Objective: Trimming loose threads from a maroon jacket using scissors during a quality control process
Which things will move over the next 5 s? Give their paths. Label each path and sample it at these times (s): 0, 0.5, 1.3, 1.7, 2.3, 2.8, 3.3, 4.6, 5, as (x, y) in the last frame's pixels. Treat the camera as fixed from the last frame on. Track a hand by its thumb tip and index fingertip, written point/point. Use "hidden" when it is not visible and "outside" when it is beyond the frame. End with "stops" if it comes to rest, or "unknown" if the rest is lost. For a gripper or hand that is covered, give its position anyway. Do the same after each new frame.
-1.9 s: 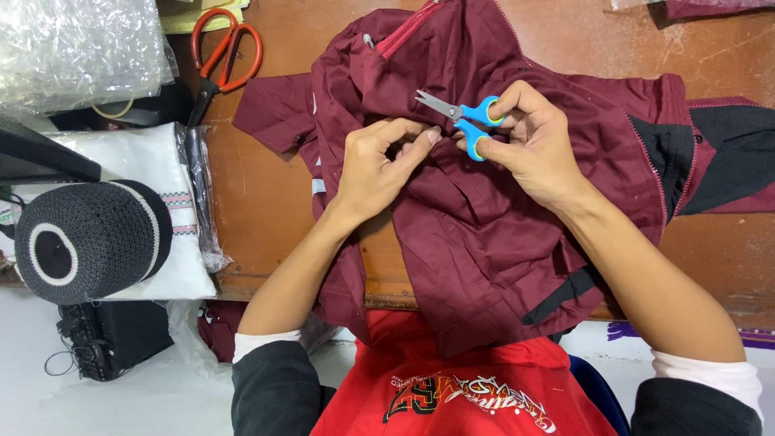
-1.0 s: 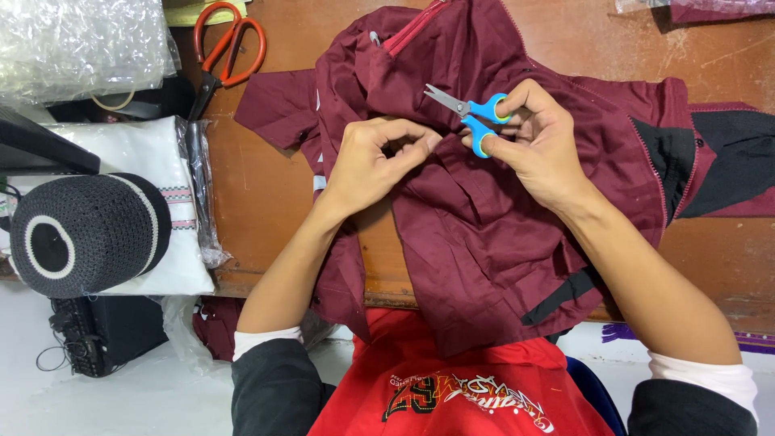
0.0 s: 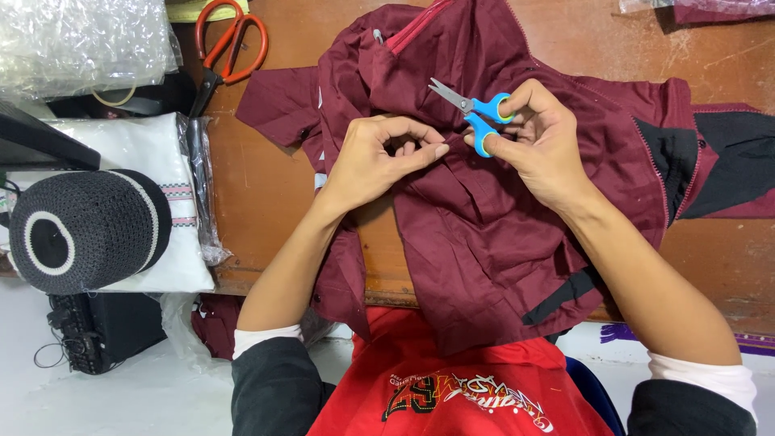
small blue-handled scissors: (472, 109) (480, 101) (510, 102) (491, 110) (487, 114) (479, 117) (478, 117) (495, 99) (473, 160)
left hand: (445, 151)/(441, 149) (439, 148)/(440, 137) (442, 149)/(446, 135) (448, 155)/(454, 141) (458, 158)/(449, 141) (446, 146)/(445, 138) (448, 157)/(448, 143) (439, 152)/(442, 137) (429, 131)/(428, 114)
right hand: (477, 140)/(502, 120) (484, 130)/(512, 115) (490, 148)/(532, 114) (478, 153)/(518, 116) (474, 156)/(514, 116) (477, 155)/(509, 119) (474, 155)/(507, 119) (483, 138)/(523, 107) (455, 202)/(516, 146)

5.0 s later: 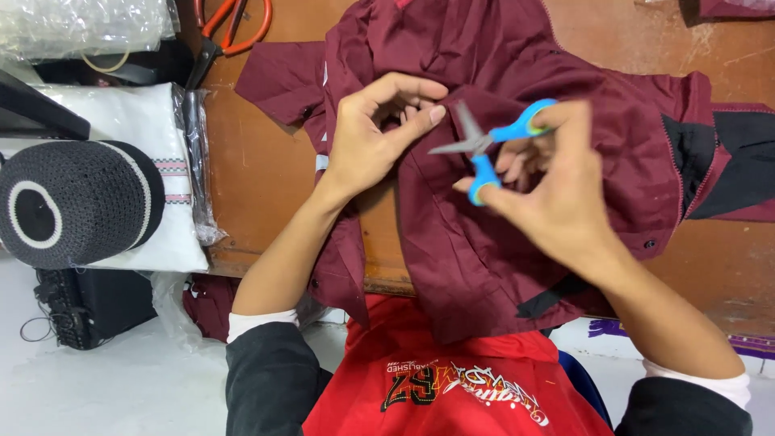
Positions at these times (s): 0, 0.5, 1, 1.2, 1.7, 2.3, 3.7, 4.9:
small blue-handled scissors: (484, 145) (525, 112) (565, 142) (584, 142) (581, 145) (535, 182) (488, 208) (497, 214)
left hand: (441, 113)/(441, 94) (419, 95)/(421, 88) (488, 180)/(493, 148) (471, 178)/(480, 171) (474, 180)/(465, 160) (441, 151)/(439, 82) (418, 223)/(445, 153) (434, 195)/(438, 185)
right hand: (463, 188)/(531, 132) (515, 155)/(572, 119) (523, 169)/(595, 162) (533, 163)/(606, 166) (528, 169)/(598, 168) (523, 203)/(577, 188) (454, 236)/(517, 197) (517, 235)/(527, 218)

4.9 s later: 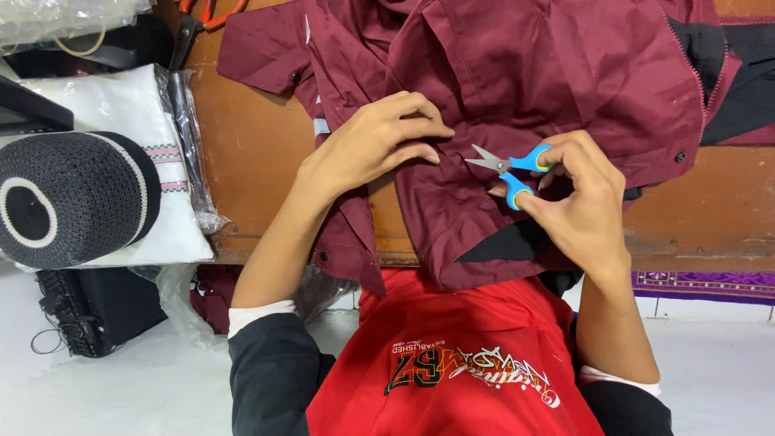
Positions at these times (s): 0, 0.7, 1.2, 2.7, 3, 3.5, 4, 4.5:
small blue-handled scissors: (509, 167) (509, 162) (507, 162) (508, 143) (495, 113) (503, 111) (524, 89) (506, 96)
maroon jacket: (509, 107) (507, 109) (508, 108) (489, 107) (491, 110) (491, 110) (491, 110) (508, 117)
left hand: (442, 151)/(446, 139) (437, 151)/(433, 151) (437, 150)/(433, 149) (418, 132)/(413, 132) outside outside (412, 105)/(392, 102) (445, 255)/(442, 152)
right hand: (530, 188)/(541, 167) (526, 184)/(537, 164) (524, 187)/(535, 163) (549, 164)/(573, 143) (511, 121)/(531, 121) (517, 116)/(535, 122) (496, 101)/(547, 115) (527, 118)/(544, 109)

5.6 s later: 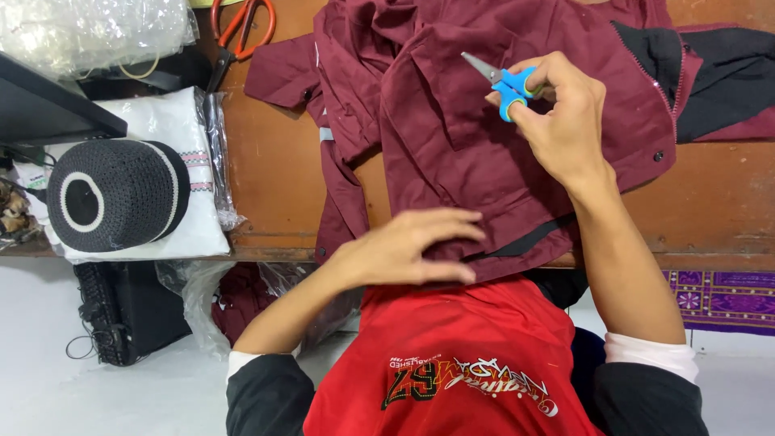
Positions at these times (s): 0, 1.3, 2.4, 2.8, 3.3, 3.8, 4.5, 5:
small blue-handled scissors: (503, 81) (525, 96) (524, 105) (526, 101) (544, 108) (471, 182) (474, 175) (460, 194)
maroon jacket: (490, 114) (489, 110) (493, 111) (491, 114) (483, 111) (473, 110) stops
left hand: (467, 284)/(485, 240) (456, 77)/(443, 94) (472, 119)/(472, 112) (469, 117)/(466, 111) (459, 118)/(457, 117) (457, 117)/(457, 116) (459, 121)/(459, 120) (454, 116)/(453, 114)
right hand: (512, 99)/(535, 100) (476, 122)/(491, 103) (474, 125)/(495, 114) (474, 126)/(491, 109) (495, 140)/(532, 79) (459, 214)/(455, 207) (460, 197)/(454, 197) (445, 220)/(446, 215)

